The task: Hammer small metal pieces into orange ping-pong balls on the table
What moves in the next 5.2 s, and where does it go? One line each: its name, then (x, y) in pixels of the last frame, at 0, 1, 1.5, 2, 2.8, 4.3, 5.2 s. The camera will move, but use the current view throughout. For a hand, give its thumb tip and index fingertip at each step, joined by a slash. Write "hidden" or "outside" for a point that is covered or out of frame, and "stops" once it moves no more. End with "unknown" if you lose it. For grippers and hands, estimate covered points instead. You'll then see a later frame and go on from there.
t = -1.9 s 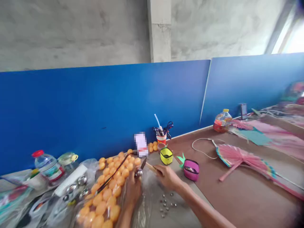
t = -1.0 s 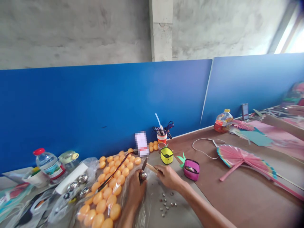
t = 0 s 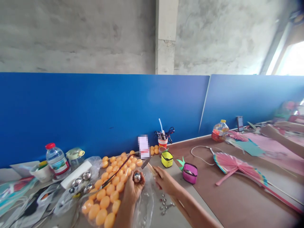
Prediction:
small wooden-handled hammer: (159, 175) (158, 188) (158, 189) (156, 191) (159, 190) (158, 189) (160, 187)
shiny silver metal ball: (137, 177) (139, 180) (141, 180) (142, 180) (142, 181) (142, 183) (143, 176)
left hand: (135, 171)/(136, 171) (138, 173)/(137, 171) (139, 172)/(139, 173) (140, 172)/(140, 173) stops
right hand: (154, 179)/(150, 173) (155, 181)/(149, 183) (151, 180)/(150, 186) (148, 183)/(150, 186) (152, 178)/(151, 182) (151, 179)/(150, 183) (152, 179)/(151, 180)

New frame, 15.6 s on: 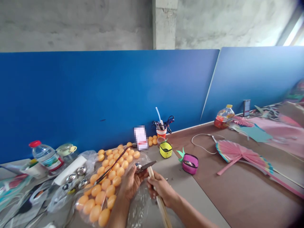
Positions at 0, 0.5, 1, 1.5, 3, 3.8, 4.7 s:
left hand: (137, 164)/(140, 166) (144, 172)/(142, 164) unknown

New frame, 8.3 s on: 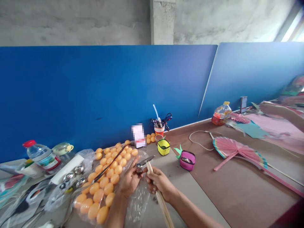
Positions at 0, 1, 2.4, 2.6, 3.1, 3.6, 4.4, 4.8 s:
small wooden-handled hammer: (155, 184) (158, 182) (155, 183) (157, 182) (161, 180) (156, 182) stops
right hand: (146, 172)/(146, 172) (148, 169)/(147, 168) (145, 173)/(145, 173) (148, 170)/(147, 170) (157, 164)/(152, 165) (151, 173)/(145, 172) (146, 173)/(145, 172) (147, 172)/(144, 171)

